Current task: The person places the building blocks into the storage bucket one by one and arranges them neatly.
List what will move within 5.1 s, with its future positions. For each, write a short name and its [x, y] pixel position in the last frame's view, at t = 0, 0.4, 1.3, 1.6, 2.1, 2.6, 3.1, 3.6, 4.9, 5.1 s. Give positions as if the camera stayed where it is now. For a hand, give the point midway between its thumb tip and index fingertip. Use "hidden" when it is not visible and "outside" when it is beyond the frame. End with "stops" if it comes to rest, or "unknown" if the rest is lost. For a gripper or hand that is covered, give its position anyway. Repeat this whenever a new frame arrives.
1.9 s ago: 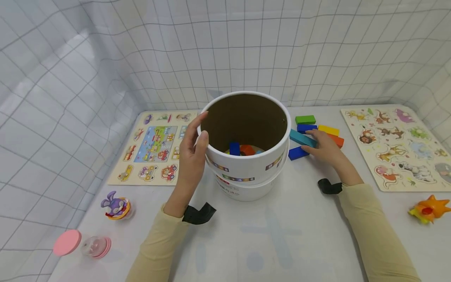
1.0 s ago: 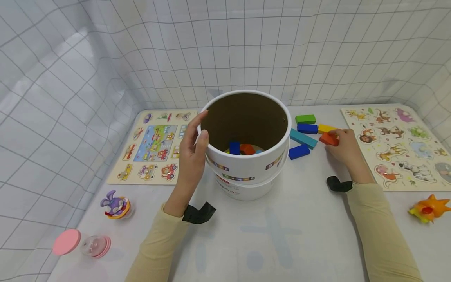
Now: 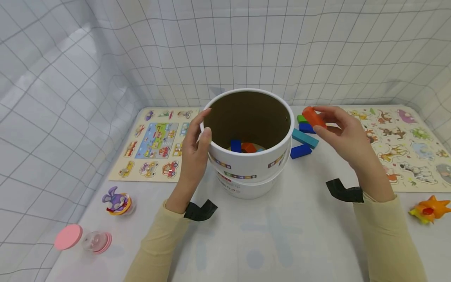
orange rectangular block: [314, 119] [298, 136] [273, 143] [268, 139] hidden hidden hidden hidden hidden hidden
long teal block: [305, 139] [305, 139] [305, 139] [305, 139] [305, 139] [305, 139] [305, 139] [302, 137] [297, 103] [268, 115]
right hand: [307, 117] [290, 139] [264, 151] [257, 137] [259, 143] [285, 112] [301, 122] [296, 137] [288, 108] [265, 118]

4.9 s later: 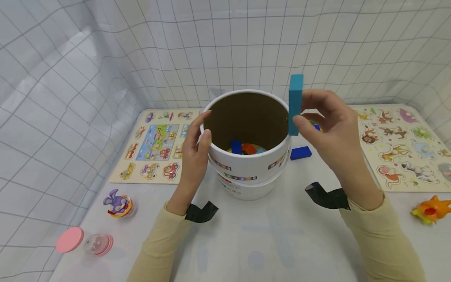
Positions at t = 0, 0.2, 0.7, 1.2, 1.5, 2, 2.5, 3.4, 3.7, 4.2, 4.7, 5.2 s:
long teal block: [295, 104] [266, 117] [259, 128] hidden hidden hidden hidden hidden hidden hidden hidden hidden
dark blue block: [301, 153] [301, 153] [301, 153] [301, 153] [301, 153] [301, 153] [300, 149] [305, 128] [308, 125] [322, 115] hidden hidden
right hand: [286, 109] [264, 120] [255, 129] [291, 128] [283, 153] [291, 155] [287, 150] [293, 131] [294, 129] [306, 120] [273, 143] [271, 135]

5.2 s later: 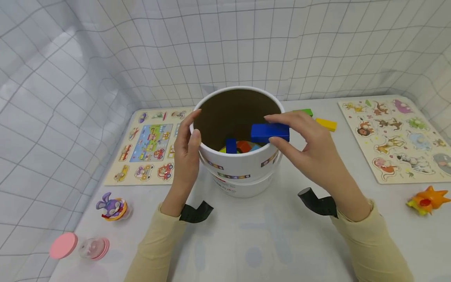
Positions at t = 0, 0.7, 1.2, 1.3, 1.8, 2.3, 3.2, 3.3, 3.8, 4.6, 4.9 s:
yellow rectangular block: [326, 125] [326, 125] [326, 125] [326, 125] [324, 127] [328, 121] [249, 124] [243, 126] hidden hidden hidden
right hand: [262, 133] [271, 126] [322, 107] [320, 112] [317, 129] [322, 122] [251, 126] [245, 126] [251, 126] [299, 120] [297, 127]

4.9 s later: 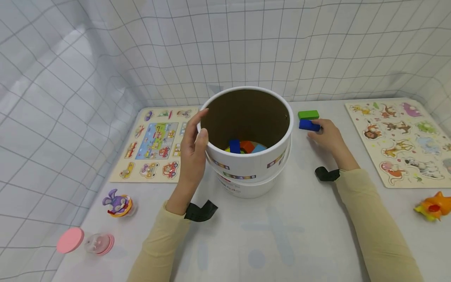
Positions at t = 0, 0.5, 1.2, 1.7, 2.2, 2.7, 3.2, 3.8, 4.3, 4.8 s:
dark blue block: [309, 125] [307, 128] [302, 124] [312, 135] [330, 159] [340, 173] [341, 173] [324, 137] [254, 109] hidden
right hand: [303, 128] [305, 130] [299, 117] [317, 103] [282, 130] [314, 150] [324, 175] [314, 139] [250, 111] [298, 97]

